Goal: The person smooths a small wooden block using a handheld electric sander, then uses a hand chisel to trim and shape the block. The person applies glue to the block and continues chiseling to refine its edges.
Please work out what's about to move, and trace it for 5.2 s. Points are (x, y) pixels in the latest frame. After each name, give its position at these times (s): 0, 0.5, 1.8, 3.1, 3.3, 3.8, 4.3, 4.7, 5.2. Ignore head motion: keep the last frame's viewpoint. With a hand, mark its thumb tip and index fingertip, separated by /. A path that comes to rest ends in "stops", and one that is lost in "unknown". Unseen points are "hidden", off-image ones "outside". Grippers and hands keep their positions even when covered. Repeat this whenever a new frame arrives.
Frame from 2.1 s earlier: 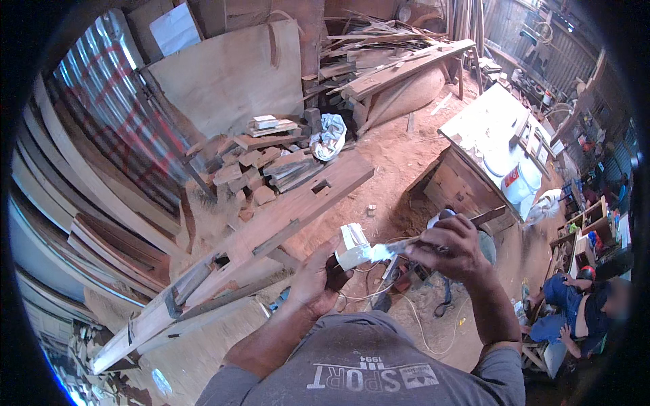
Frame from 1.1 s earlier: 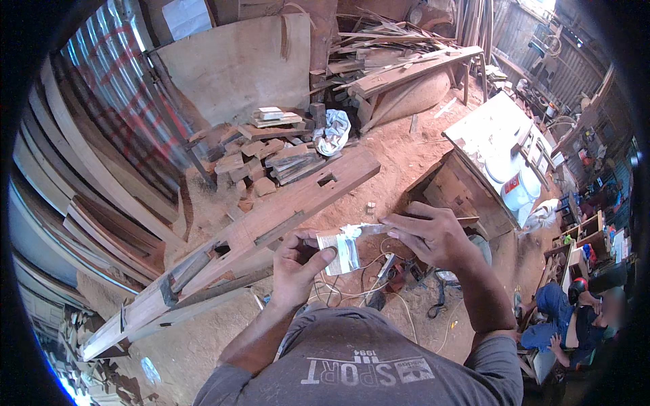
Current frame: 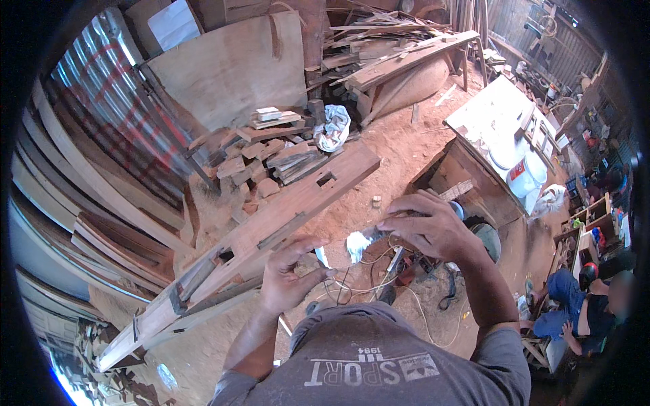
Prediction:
small wooden block: (310, 264) (311, 262) (387, 287) (412, 276) (406, 268) (402, 278) (409, 287) (382, 256) (376, 257)
flat wooden glue stick: (408, 216) (416, 219) (459, 231) (457, 274) (464, 259) (474, 283) (472, 259) (461, 269) (463, 257)
left hand: (331, 275)/(324, 244) (329, 274)/(325, 242) (361, 300)/(386, 308) (388, 284)/(405, 282) (389, 282)/(399, 266) (379, 292)/(398, 283) (386, 297)/(404, 292) (372, 273)/(373, 243) (366, 271)/(367, 244)
right hand: (405, 235)/(384, 226) (410, 238)/(397, 230) (442, 249)/(437, 233) (457, 283)/(448, 267) (462, 271)/(457, 251) (466, 294)/(454, 282) (460, 277)/(452, 262) (452, 279)/(452, 259) (446, 268)/(445, 249)

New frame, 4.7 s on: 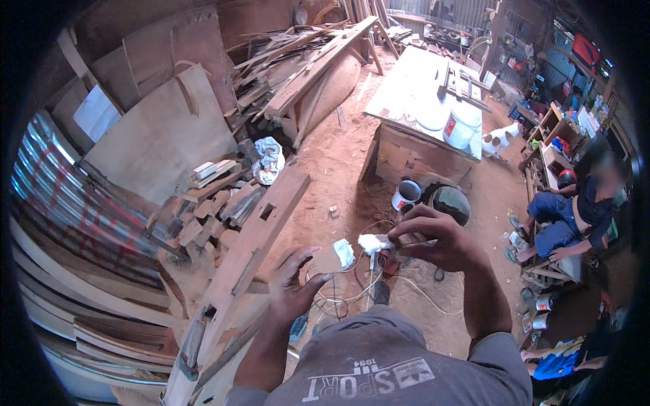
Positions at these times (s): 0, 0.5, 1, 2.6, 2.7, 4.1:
small wooden block: (331, 259) (324, 262) (327, 260) (339, 247) (343, 245) (295, 308)
flat wooden glue stick: (406, 240) (406, 227) (388, 231) (393, 248) (389, 247) hidden
left hand: (330, 277)/(316, 251) (321, 278)/(311, 254) (310, 258)/(318, 247) (325, 246)/(334, 246) (329, 244)/(339, 245) (285, 317)/(290, 312)
right hand: (403, 252)/(392, 234) (395, 245)/(384, 228) (385, 245)/(373, 228) (393, 255)/(388, 246) (393, 255)/(388, 247) (364, 183)/(362, 178)

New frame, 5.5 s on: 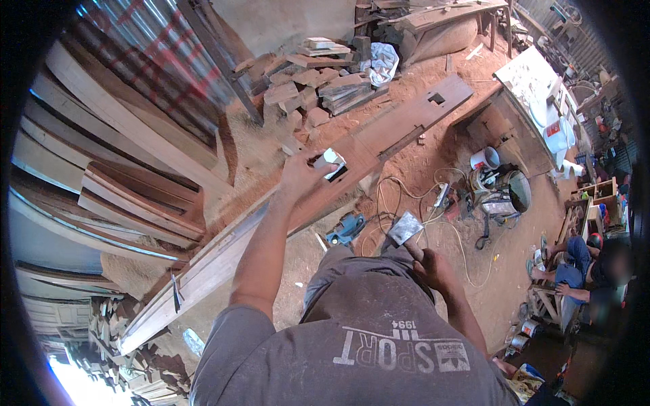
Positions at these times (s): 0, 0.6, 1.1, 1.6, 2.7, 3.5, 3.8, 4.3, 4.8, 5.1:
hatchet with wooden handle: (409, 240) (409, 222) (402, 176) (351, 142) (350, 151) (348, 139) (320, 155) (326, 140) (320, 136) (339, 161)
left hand: (334, 168)/(325, 152) (341, 174)/(332, 157) (343, 181)/(325, 159) (340, 178)/(326, 162) (341, 179)/(327, 161) (341, 202)/(304, 168) stops
right hand: (415, 265)/(424, 259) (416, 252)/(424, 243) (409, 210)/(419, 198) (368, 167)/(369, 144) (369, 171)/(372, 151) (357, 167)/(362, 141) (346, 175)/(347, 155) (350, 158)/(352, 140) (345, 162)/(351, 137) (361, 178)/(363, 157)

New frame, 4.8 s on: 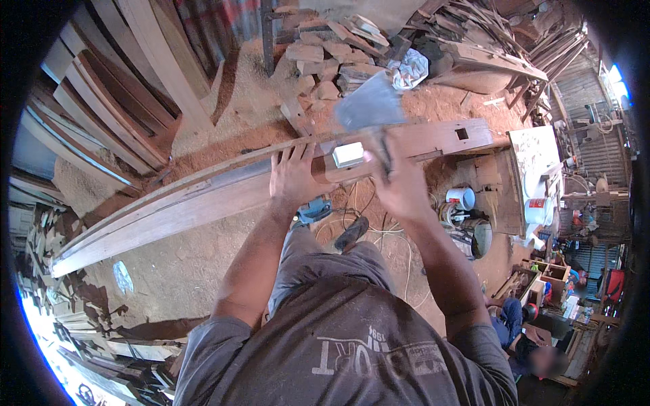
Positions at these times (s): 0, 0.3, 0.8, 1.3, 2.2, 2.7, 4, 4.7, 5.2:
hatchet with wooden handle: (374, 122) (367, 152) (365, 139) (370, 135) (392, 147) (415, 213) (370, 143) (352, 147) (393, 180)
left hand: (332, 188)/(311, 140) (333, 187)/(314, 141) (333, 185)/(312, 139) (334, 183)/(312, 140) (335, 186)/(311, 139) (335, 200)/(312, 158) (332, 187)/(309, 141) (331, 181)/(307, 135) (327, 175)/(299, 131)
right hand: (373, 155)/(386, 133) (372, 175)/(381, 155) (370, 166)/(382, 146) (372, 166)/(385, 144) (386, 173)/(399, 156) (399, 222)/(407, 217) (370, 166)/(382, 160) (358, 164)/(369, 156) (389, 199)/(397, 191)

